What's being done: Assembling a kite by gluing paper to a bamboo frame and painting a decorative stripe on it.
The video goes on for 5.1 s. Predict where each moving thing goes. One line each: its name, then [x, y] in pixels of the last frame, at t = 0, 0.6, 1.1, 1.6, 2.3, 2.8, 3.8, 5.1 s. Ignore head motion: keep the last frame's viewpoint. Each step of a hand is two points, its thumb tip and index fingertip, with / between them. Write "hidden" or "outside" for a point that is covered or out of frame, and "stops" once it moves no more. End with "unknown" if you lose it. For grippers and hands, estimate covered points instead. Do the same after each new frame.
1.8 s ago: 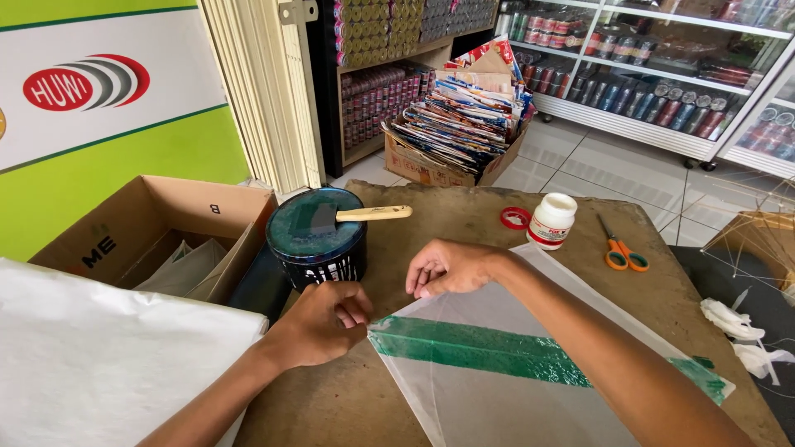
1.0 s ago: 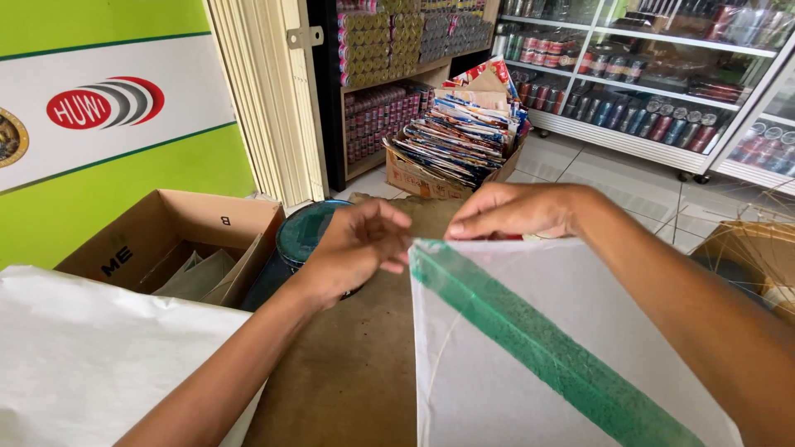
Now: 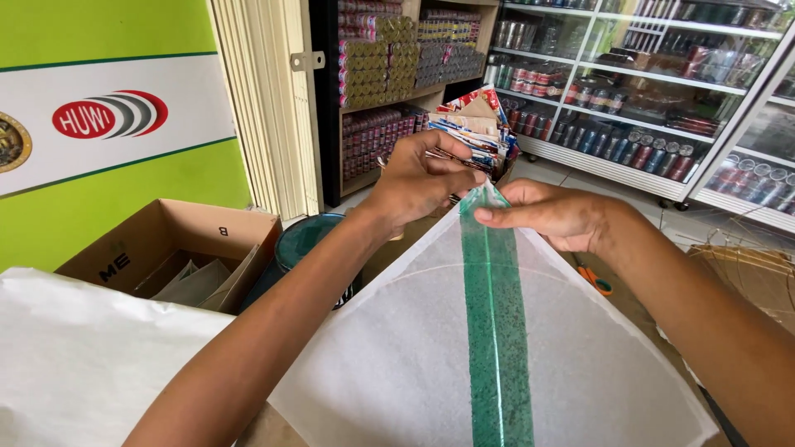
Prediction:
white kite with green stripe: [497, 341] [488, 339] [459, 296] [351, 213] [284, 213] [244, 255] [257, 228] [196, 297]
stack of white paper sheets: [99, 358] [99, 358] [99, 358] [99, 358] [23, 390] outside outside [26, 383]
left hand: [478, 183]/[471, 159] [462, 190]/[457, 177] [310, 168]/[313, 170] [108, 210]/[115, 229] [138, 268]/[153, 291] [79, 241]/[98, 244] outside outside
right hand: [472, 218]/[479, 235] [487, 218]/[486, 232] [485, 153]/[472, 165] [400, 105]/[399, 128] [320, 109]/[340, 122] [285, 128]/[293, 147] [309, 130]/[320, 147] [181, 208]/[227, 229]

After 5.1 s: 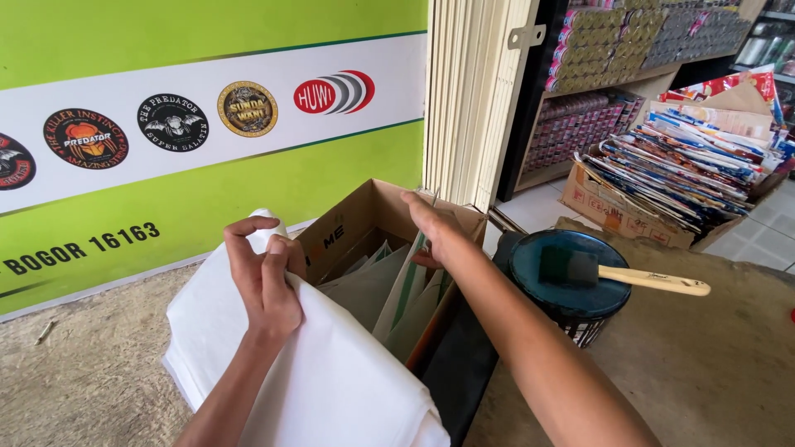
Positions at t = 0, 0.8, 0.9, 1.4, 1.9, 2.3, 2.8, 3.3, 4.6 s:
white kite with green stripe: [405, 288] [380, 267] [380, 267] [380, 267] [380, 267] [380, 267] [380, 267] hidden hidden
single white paper sheet: hidden hidden hidden hidden hidden [328, 342] [332, 334] [336, 329] [344, 332]
left hand: [275, 245]/[272, 223] [332, 234]/[330, 217] [350, 242]/[350, 227] [362, 251]/[360, 236] [367, 243]/[362, 228] [370, 239]/[365, 228] [373, 228]/[368, 227] [370, 218]/[362, 221] [358, 219]/[354, 223]
right hand: [407, 196]/[435, 221] [384, 244]/[404, 235] [380, 286]/[403, 256] [392, 320]/[396, 266] [396, 307]/[398, 259] [390, 309]/[398, 253] [387, 305]/[399, 244] [383, 289]/[394, 235] [390, 267]/[387, 228]

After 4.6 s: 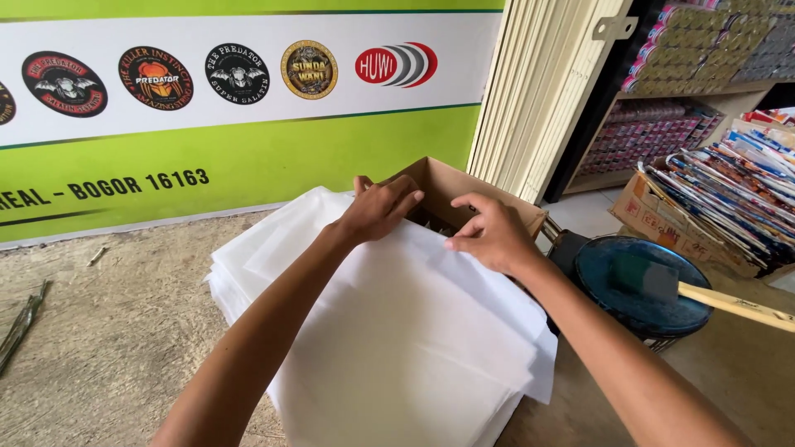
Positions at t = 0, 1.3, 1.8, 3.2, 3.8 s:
single white paper sheet: [391, 304] [413, 269] [454, 245] [433, 207] [418, 152]
left hand: [421, 194]/[414, 198] [419, 172]/[410, 192] [457, 176]/[443, 176] [420, 256]/[431, 249] [415, 264]/[424, 254]
right hand: [450, 247]/[451, 207] [453, 256]/[465, 203] [468, 225]/[489, 179] [448, 167]/[472, 91] [475, 64]/outside

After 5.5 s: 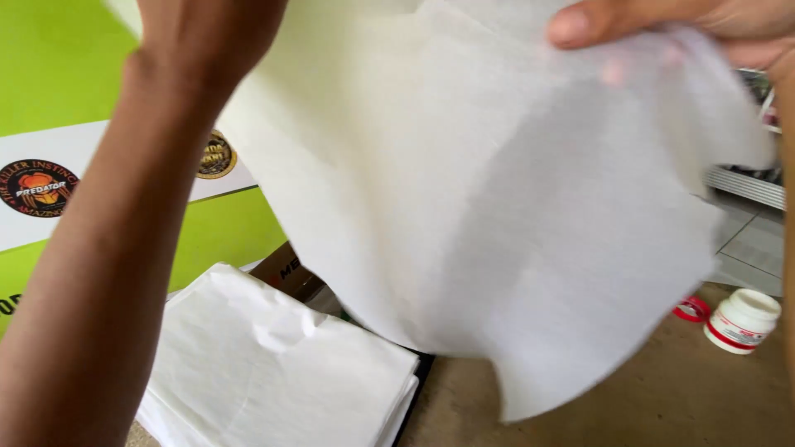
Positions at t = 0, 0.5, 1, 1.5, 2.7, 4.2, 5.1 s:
single white paper sheet: [478, 199] [622, 285] [751, 282] outside outside outside outside
left hand: outside/[311, 6] [572, 49]/[508, 99] [778, 131]/[711, 173] outside [712, 296]/[699, 294] [645, 351]/[658, 343] [636, 356]/[653, 340]
right hand: [532, 64]/[528, 68] outside/[745, 91] unknown

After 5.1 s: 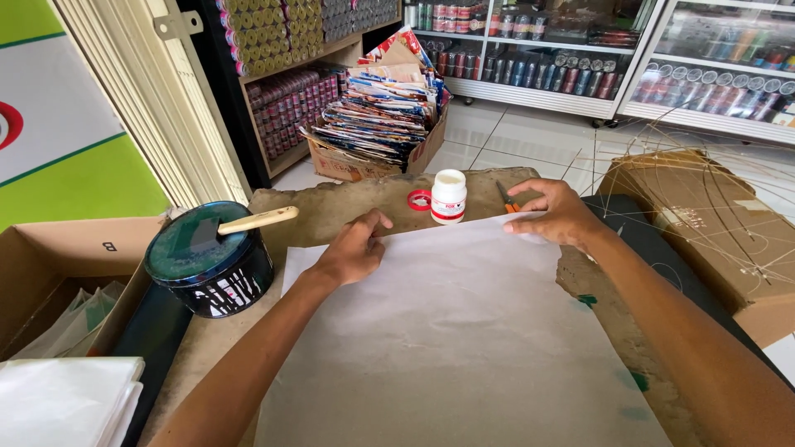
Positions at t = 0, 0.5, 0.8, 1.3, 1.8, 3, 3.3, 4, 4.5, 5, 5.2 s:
single white paper sheet: [447, 338] [454, 337] [456, 338] [454, 336] [455, 335] [462, 336] [463, 335] [462, 334] [461, 334] [452, 335] [449, 337]
right hand: [511, 230]/[509, 193] [515, 227]/[514, 191] [519, 230]/[516, 193] [528, 228]/[526, 190] [533, 228]/[533, 190] [540, 226]/[537, 189] [540, 226]/[537, 189] [539, 225]/[536, 189] [540, 229]/[533, 193] [528, 233]/[522, 198] [525, 233]/[519, 198]

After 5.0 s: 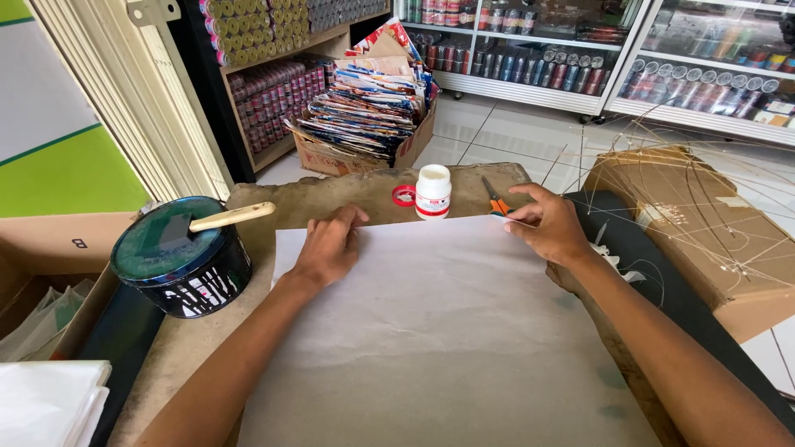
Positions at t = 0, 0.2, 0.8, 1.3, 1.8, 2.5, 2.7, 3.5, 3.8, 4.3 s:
left hand: [351, 235]/[364, 224] [349, 237]/[362, 224] [355, 240]/[365, 224] [399, 291]/[383, 242] [399, 299]/[381, 241] [397, 305]/[381, 244] [403, 306]/[387, 246] [401, 330]/[392, 260] [395, 329]/[384, 262] [392, 355]/[379, 277]
right hand: [512, 229]/[506, 193] [509, 229]/[503, 193] [511, 230]/[506, 195] [509, 235]/[507, 197] [507, 228]/[498, 196] [492, 225]/[484, 193] [460, 251]/[457, 215] [445, 294]/[445, 248] [445, 299]/[443, 253] [439, 317]/[441, 265]

